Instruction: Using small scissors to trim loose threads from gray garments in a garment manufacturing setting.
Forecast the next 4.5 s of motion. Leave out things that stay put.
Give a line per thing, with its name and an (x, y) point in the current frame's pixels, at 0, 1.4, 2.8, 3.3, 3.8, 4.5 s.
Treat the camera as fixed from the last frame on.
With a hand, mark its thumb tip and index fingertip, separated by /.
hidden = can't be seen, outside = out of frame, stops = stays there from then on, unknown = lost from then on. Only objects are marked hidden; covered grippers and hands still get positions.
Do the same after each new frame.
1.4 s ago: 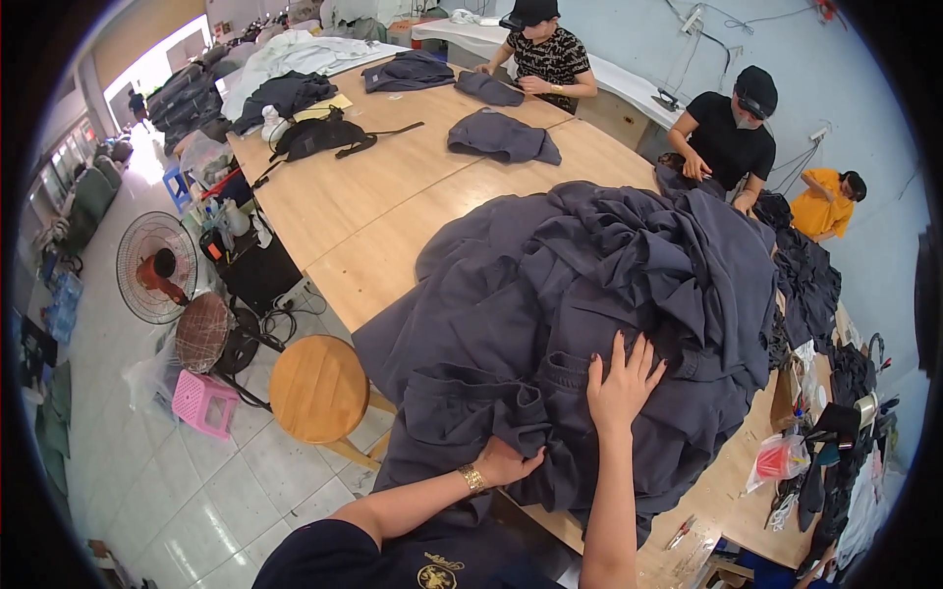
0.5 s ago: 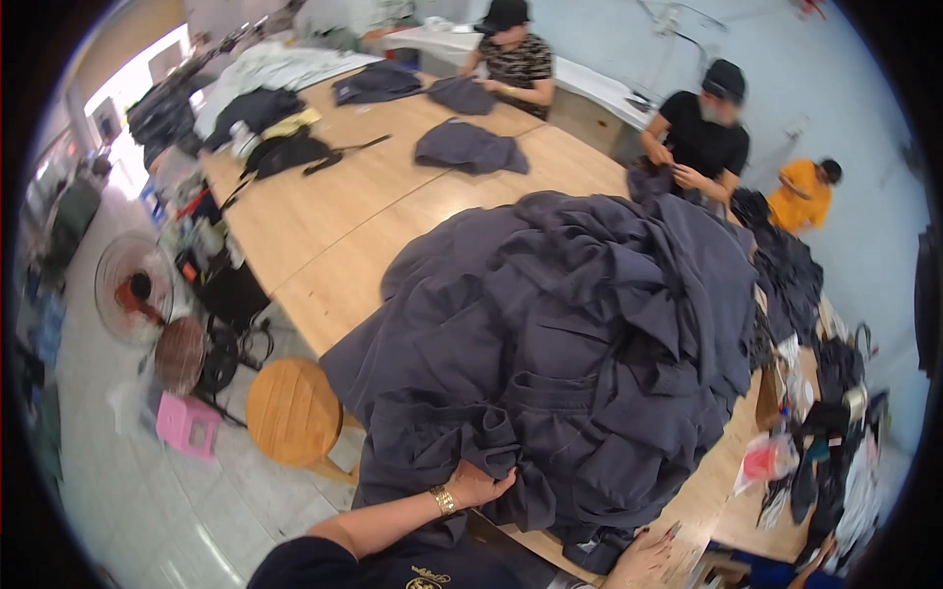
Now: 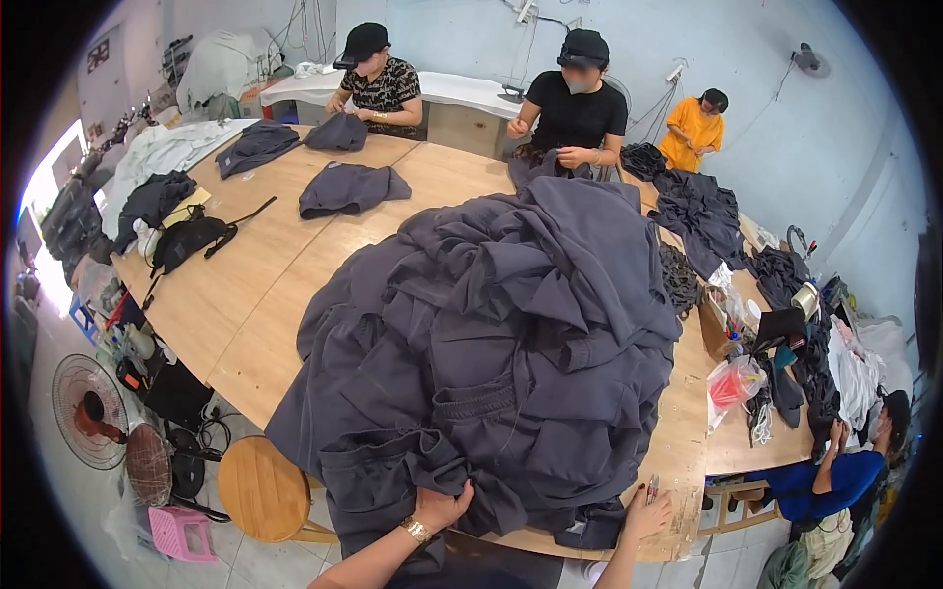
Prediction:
gray garment: (386, 483) (391, 486) (394, 484) (422, 479) (429, 502) (410, 500)
small red-handled thread snips: (651, 490) (665, 500) (659, 499) (663, 451) (508, 484) hidden
left hand: (472, 484)/(463, 481) (477, 483)/(468, 477) (478, 482)/(469, 478) (412, 464)/(409, 452) (380, 455)/(401, 451) (427, 453)/(449, 455)
right hand: (645, 492)/(666, 494) (666, 492)/(674, 492) (666, 484)/(667, 483) (654, 448)/(644, 438) (500, 480)/(494, 469) (468, 468)/(480, 469)

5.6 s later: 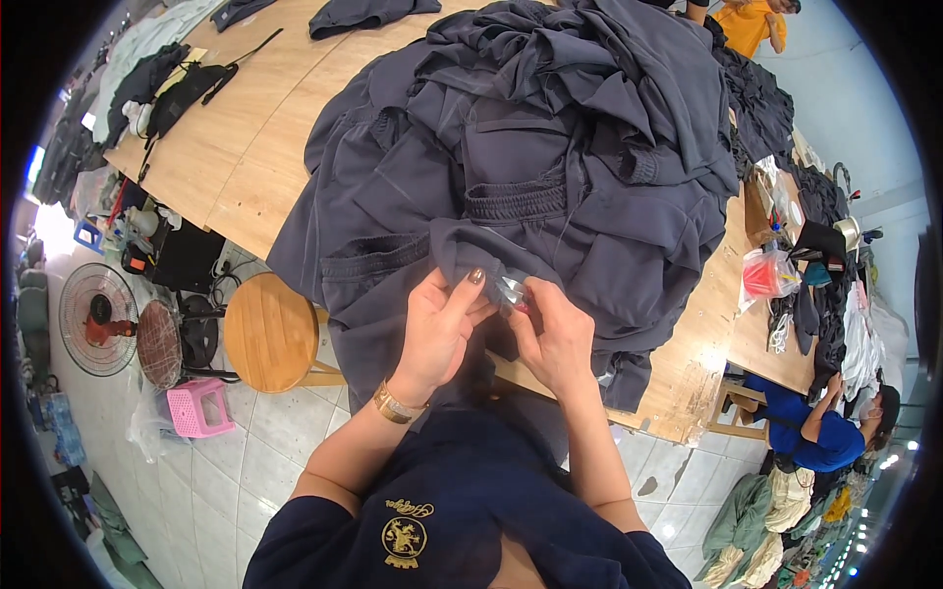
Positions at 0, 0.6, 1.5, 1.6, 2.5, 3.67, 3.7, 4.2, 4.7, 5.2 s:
small red-handled thread snips: (516, 294) (530, 298) (521, 293) (520, 293) (525, 283) (543, 279) (544, 281) (532, 280) (514, 295) (539, 297)
right hand: (515, 310)/(524, 286) (516, 307)/(530, 297) (506, 308)/(533, 303) (504, 307)/(532, 303) (509, 297)/(531, 286) (524, 289)/(537, 279) (521, 289)/(534, 276) (522, 291)/(532, 287) (508, 305)/(527, 302) (511, 297)/(540, 286)

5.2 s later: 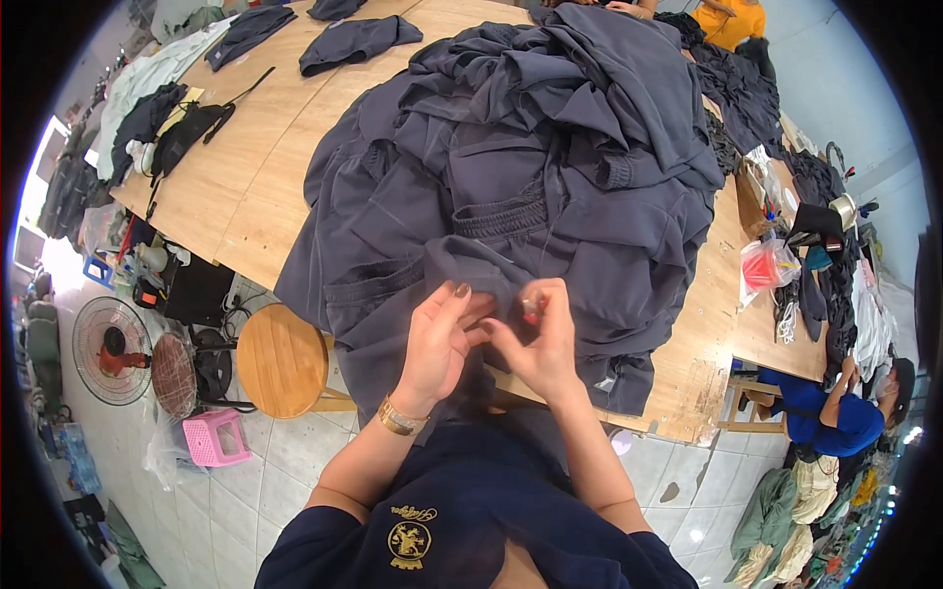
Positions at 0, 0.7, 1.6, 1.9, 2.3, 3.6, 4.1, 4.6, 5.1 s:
gray garment: (438, 321) (468, 338) (473, 343) (472, 342) (474, 342) (472, 347) (471, 346) (464, 344) (442, 317)
small red-handled thread snips: (529, 308) (581, 263) (572, 277) (536, 298) (533, 296) (547, 299) (530, 296) (553, 256) (600, 237)
left hand: (464, 294)/(480, 284) (511, 285)/(509, 287) (494, 261)/(505, 254) (493, 260)/(502, 252) (501, 264)/(510, 257) (502, 263)/(507, 257) (500, 261)/(503, 256) (503, 250)/(508, 235) (436, 225)/(427, 204)
right hand: (502, 310)/(529, 297) (549, 287)/(566, 278) (546, 298)/(566, 307) (525, 313)/(553, 311) (524, 311)/(551, 308) (527, 315)/(558, 312) (524, 312)/(553, 310) (533, 274)/(560, 270) (566, 238)/(587, 240)

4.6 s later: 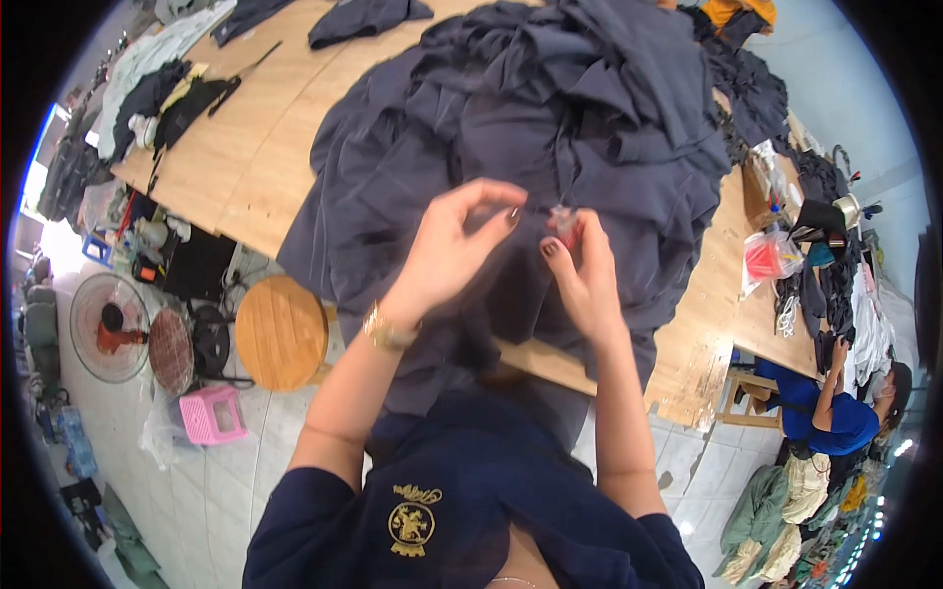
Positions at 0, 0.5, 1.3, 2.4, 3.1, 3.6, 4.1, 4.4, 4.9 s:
gray garment: (471, 309) (449, 283) (451, 293) (457, 274) stops
small red-handled thread snips: (563, 224) (610, 208) (597, 215) (519, 285) (502, 276) (491, 286) stops
left hand: (513, 214)/(519, 201) (446, 189)/(438, 168) (471, 351)/(474, 357) (456, 270)/(468, 265) (435, 252)/(461, 251) (443, 265)/(466, 266) (444, 263)/(465, 265) (447, 267)/(465, 264) (445, 274)/(457, 262)
right hand: (542, 241)/(569, 238) (576, 208)/(597, 211) (575, 216)/(595, 219) (487, 300)/(512, 279) (493, 294)/(512, 288) (493, 302)/(511, 294) stops

